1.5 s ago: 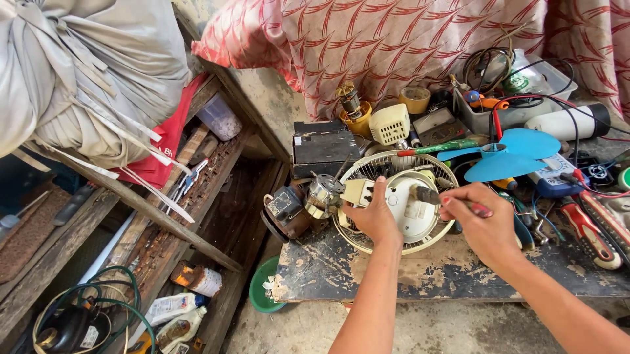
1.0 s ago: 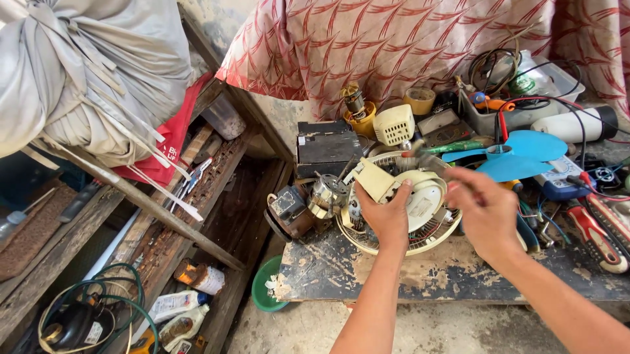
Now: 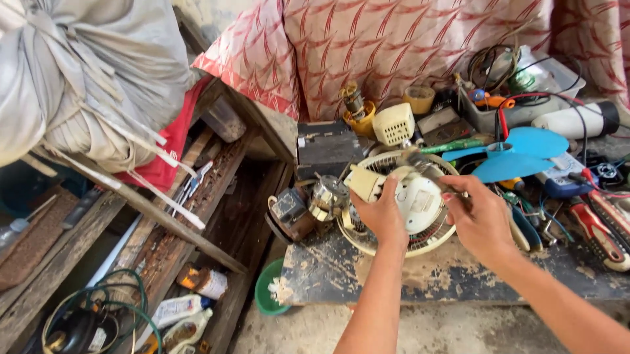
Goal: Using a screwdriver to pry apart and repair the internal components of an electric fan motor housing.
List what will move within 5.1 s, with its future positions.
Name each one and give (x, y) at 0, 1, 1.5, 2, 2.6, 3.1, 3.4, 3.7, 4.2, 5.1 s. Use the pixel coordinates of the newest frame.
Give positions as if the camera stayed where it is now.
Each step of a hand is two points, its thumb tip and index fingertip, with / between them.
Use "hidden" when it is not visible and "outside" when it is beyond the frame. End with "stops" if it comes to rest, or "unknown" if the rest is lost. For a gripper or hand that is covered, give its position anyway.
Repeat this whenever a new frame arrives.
paintbrush with red-tipped handle: (435, 175) (454, 185) (449, 207) (464, 181) (456, 191) (471, 172) (444, 182) (463, 176) (446, 189) (460, 191)
left hand: (396, 177)/(354, 186) (395, 177)/(355, 201) (389, 180)/(363, 200) (362, 188)/(373, 209) (364, 190)/(377, 209) (369, 190)/(365, 198) (384, 195)/(364, 189) (394, 196)/(368, 175) (404, 193)/(384, 175) (375, 184)/(393, 160)
right hand: (450, 197)/(444, 184) (465, 210)/(465, 191) (453, 226)/(448, 205) (467, 209)/(469, 189) (460, 210)/(462, 190) (474, 192)/(477, 177) (462, 199)/(458, 178) (469, 196)/(466, 175) (455, 208)/(450, 192) (466, 216)/(468, 194)

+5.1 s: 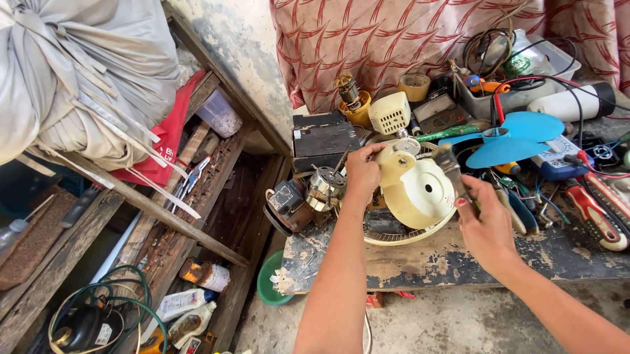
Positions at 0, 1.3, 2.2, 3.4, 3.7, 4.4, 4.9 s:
cream plastic fan base housing: (415, 188) (415, 189) (418, 174) (420, 171) (424, 169) (422, 168) (431, 166)
paintbrush with red-tipped handle: (455, 177) (455, 183) (461, 166) (461, 153) (471, 152) (457, 159) (483, 157)
left hand: (371, 174)/(388, 149) (377, 173)/(391, 152) (411, 165)/(384, 160) (392, 154)/(382, 172) (391, 157)/(385, 177) (387, 163)/(379, 181) (398, 165)/(386, 187)
right hand: (461, 202)/(463, 180) (458, 196)/(453, 176) (466, 192)/(470, 170) (468, 181)/(471, 157) (475, 184)/(474, 157) (463, 191)/(464, 165) (481, 188)/(487, 165)

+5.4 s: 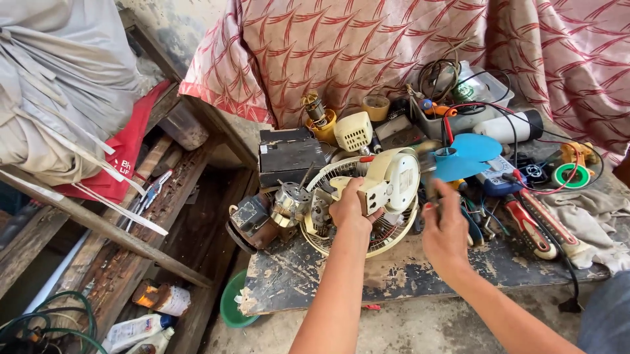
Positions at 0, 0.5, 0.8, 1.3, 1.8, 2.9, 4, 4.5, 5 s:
paintbrush with red-tipped handle: (430, 177) (419, 171) (430, 155) (412, 161) (417, 148) (383, 177) (394, 163) (388, 174) (389, 171)
right hand: (431, 210)/(434, 183) (430, 200)/(428, 174) (433, 184)/(434, 159) (422, 182)/(414, 161) (428, 178)/(424, 153) (404, 194)/(391, 174) (415, 188)/(404, 163) (412, 195)/(399, 173) (415, 196)/(401, 174)

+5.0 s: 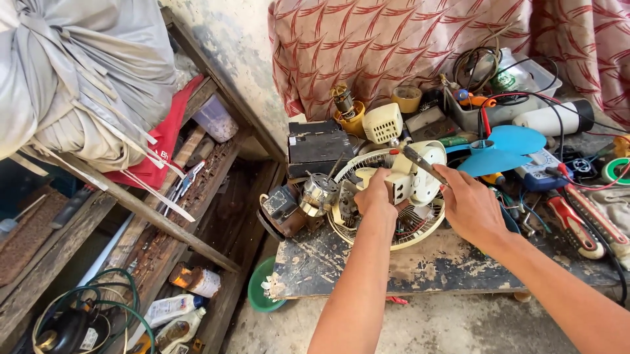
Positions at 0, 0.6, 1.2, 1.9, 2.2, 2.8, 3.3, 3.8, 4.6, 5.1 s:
paintbrush with red-tipped handle: (421, 162) (424, 157) (461, 180) (436, 182) (448, 172) (431, 145) (417, 164) (412, 178) (410, 186) (414, 187)
left hand: (392, 169)/(383, 186) (391, 170)/(383, 187) (388, 174)/(384, 188) (384, 176)/(383, 191) stops
right hand: (448, 188)/(433, 165) (448, 186)/(436, 159) (462, 203)/(463, 194) (441, 204)/(435, 197) (449, 190)/(443, 181) (445, 175)/(443, 157) (441, 185)/(435, 170) (438, 201)/(429, 185) (432, 207)/(422, 194) (431, 208)/(422, 201)

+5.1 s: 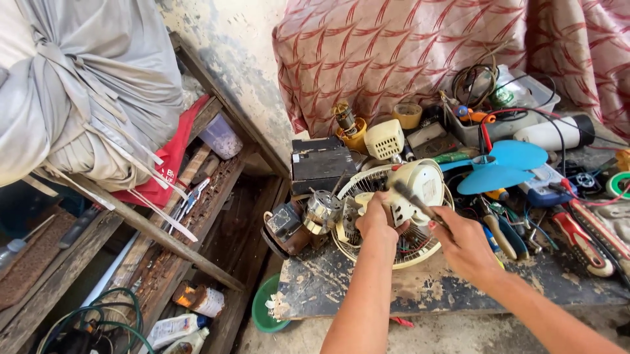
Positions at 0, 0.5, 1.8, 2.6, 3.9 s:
cream plastic fan base housing: (415, 190) (415, 192) (415, 190) (414, 191) (402, 201)
paintbrush with red-tipped handle: (417, 203) (424, 201) (416, 208) (424, 197) (435, 183)
left hand: (385, 194)/(385, 209) (385, 196)/(385, 209) (384, 198)/(384, 210) (384, 197)/(384, 210) (364, 219)/(375, 219)
right hand: (434, 224)/(426, 217) (434, 224)/(428, 218) (430, 227)/(425, 221) (437, 218)/(431, 212) (443, 211)/(443, 185)

